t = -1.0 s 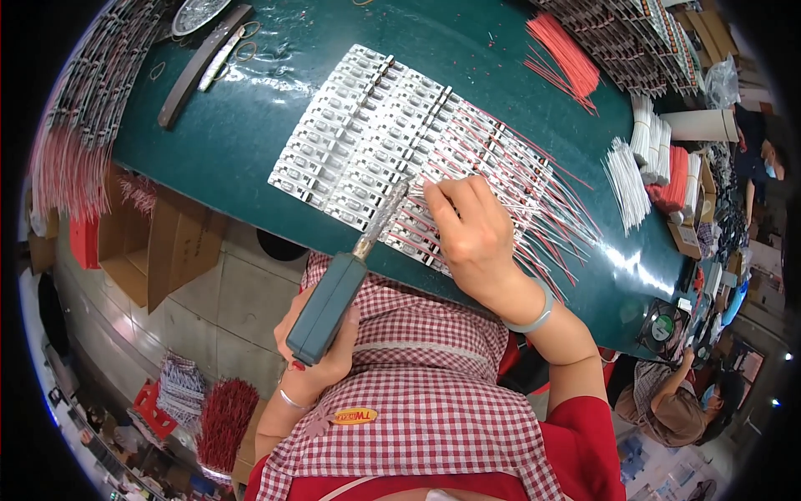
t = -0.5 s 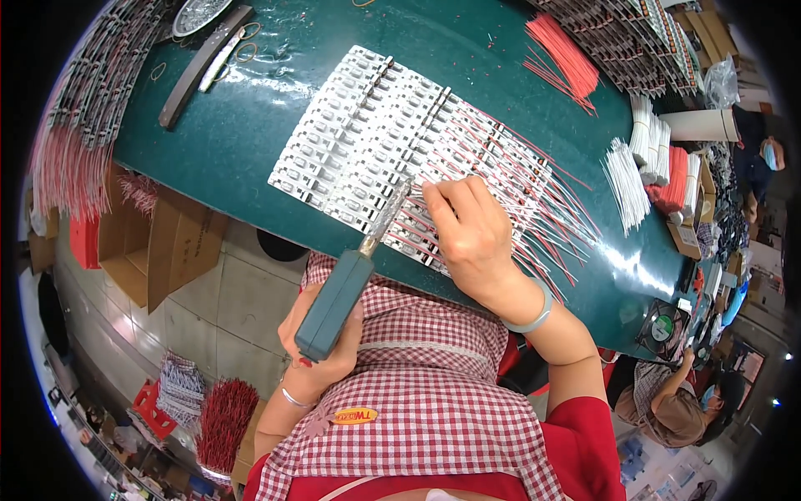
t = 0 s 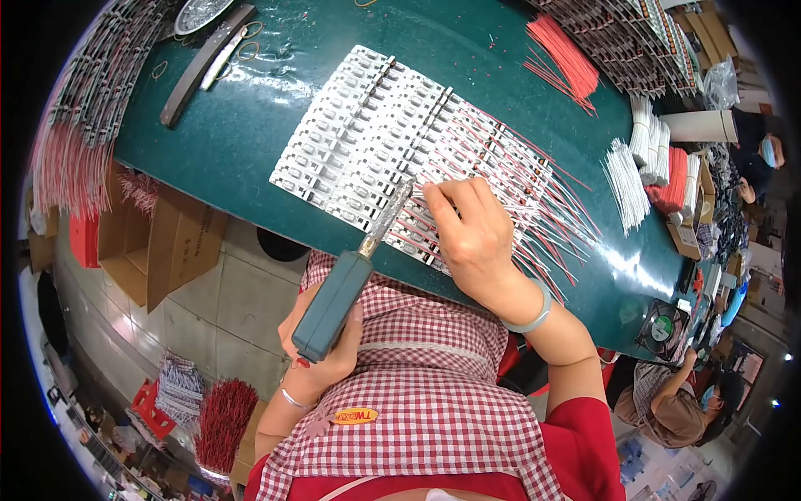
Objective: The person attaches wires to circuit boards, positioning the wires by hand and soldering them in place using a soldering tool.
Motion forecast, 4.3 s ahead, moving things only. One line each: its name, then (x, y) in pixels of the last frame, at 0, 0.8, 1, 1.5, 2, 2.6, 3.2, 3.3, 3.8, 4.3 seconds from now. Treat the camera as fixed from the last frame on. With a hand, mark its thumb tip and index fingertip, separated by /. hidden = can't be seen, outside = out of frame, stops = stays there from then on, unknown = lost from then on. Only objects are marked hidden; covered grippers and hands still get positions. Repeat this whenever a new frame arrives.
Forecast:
left hand: (351, 312)/(345, 292) (348, 317)/(340, 298) (350, 316)/(344, 298) (344, 326)/(337, 310) (345, 325)/(336, 307) (344, 328)/(339, 317) (346, 327)/(340, 316) (344, 332)/(337, 318) (339, 337)/(330, 320) (345, 334)/(337, 318)
right hand: (437, 212)/(433, 188) (441, 220)/(428, 195) (438, 218)/(424, 196) (437, 220)/(425, 195) (436, 229)/(419, 206) (427, 231)/(423, 208) (430, 231)/(418, 204) (431, 232)/(418, 205) (430, 238)/(414, 216) (424, 244)/(416, 220)

